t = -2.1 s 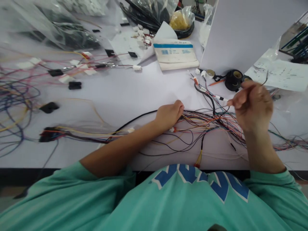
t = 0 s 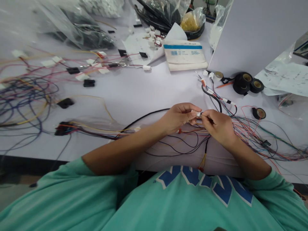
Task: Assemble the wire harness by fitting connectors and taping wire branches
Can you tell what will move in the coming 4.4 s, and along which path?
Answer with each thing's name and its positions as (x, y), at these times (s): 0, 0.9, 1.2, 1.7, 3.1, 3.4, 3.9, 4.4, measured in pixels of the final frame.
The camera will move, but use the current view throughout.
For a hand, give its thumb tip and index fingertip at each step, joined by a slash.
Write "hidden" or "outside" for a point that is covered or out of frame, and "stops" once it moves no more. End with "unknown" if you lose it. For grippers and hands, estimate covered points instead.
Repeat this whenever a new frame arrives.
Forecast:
left hand: (201, 115)/(199, 113) (201, 115)/(199, 112) (201, 114)/(199, 113) (201, 115)/(200, 113) (200, 116)/(200, 114) (202, 118)/(200, 116) (198, 112)/(200, 109) (180, 132)/(178, 134)
right hand: (205, 116)/(202, 122) (202, 115)/(199, 118) (205, 117)/(203, 121) (203, 116)/(201, 120) (204, 118)/(204, 122) (203, 119)/(203, 122) (199, 115)/(199, 116) (218, 94)/(213, 107)

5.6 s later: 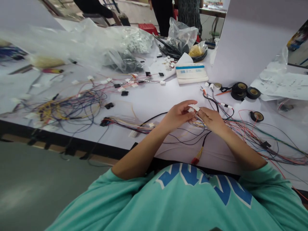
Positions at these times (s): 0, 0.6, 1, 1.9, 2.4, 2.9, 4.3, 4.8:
multicolored wire harness with white connectors: (197, 121) (196, 121) (195, 122) (194, 122) (194, 123) (195, 123) (204, 125) (206, 126)
left hand: (196, 114)/(197, 104) (195, 117)/(193, 108) (194, 112)/(193, 111) (192, 111)/(192, 111) (191, 113)/(192, 112) (189, 113)/(192, 114) (210, 117)/(206, 117) (212, 116)/(208, 119)
right hand: (197, 112)/(199, 118) (197, 112)/(196, 115) (195, 114)/(195, 118) (193, 114)/(193, 122) (194, 120)/(196, 124) (192, 116)/(192, 122) (198, 111)/(202, 114) (197, 109)/(202, 112)

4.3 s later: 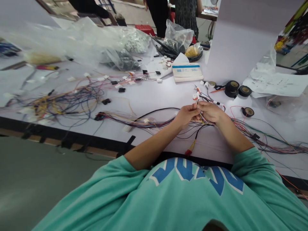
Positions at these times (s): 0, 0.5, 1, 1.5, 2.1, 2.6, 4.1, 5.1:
multicolored wire harness with white connectors: (198, 118) (200, 119) (201, 118) (202, 119) (203, 119) (203, 120) stops
small black tape roll: (248, 112) (248, 112) (248, 112) (248, 112) (248, 112) (248, 112) (219, 108) (210, 118)
left hand: (204, 111)/(200, 111) (205, 110)/(202, 113) (203, 111)/(202, 113) (203, 114)/(204, 118) (204, 115)/(204, 118) (202, 118)/(204, 119) (202, 116)/(204, 117) (201, 120)/(200, 117)
right hand: (192, 106)/(196, 108) (192, 104)/(196, 107) (196, 104)/(197, 107) (206, 100)/(200, 96) (206, 100)/(202, 95) (203, 102)/(201, 98) (223, 114)/(222, 115) (205, 116)/(207, 118)

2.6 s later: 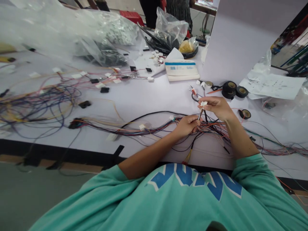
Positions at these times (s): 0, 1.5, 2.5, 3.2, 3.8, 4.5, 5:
multicolored wire harness with white connectors: (202, 126) (203, 126) (202, 128) (203, 129) (204, 131) (208, 133) (205, 130)
small black tape roll: (244, 114) (220, 111) (210, 122) (210, 121) (198, 111) (213, 126) (203, 113)
left hand: (200, 122)/(201, 123) (200, 120)/(202, 121) (199, 125)/(199, 122) (203, 121)/(200, 122) (207, 125)/(201, 124) (203, 131)/(206, 132) (203, 125)/(200, 122)
right hand: (202, 108)/(199, 102) (222, 120)/(221, 120) (203, 120)/(205, 122) (206, 124)/(204, 119) (202, 118)/(197, 121) (209, 117)/(211, 121) (203, 121)/(206, 122)

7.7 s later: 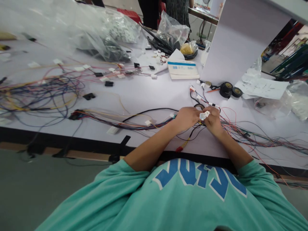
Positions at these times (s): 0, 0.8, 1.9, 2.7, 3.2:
small black tape roll: (199, 109) (195, 123) (206, 109) (195, 121) (194, 121)
right hand: (203, 115)/(199, 116) (200, 120)/(199, 114) (205, 117)/(201, 116) (202, 122)/(201, 113) (202, 122)/(203, 111)

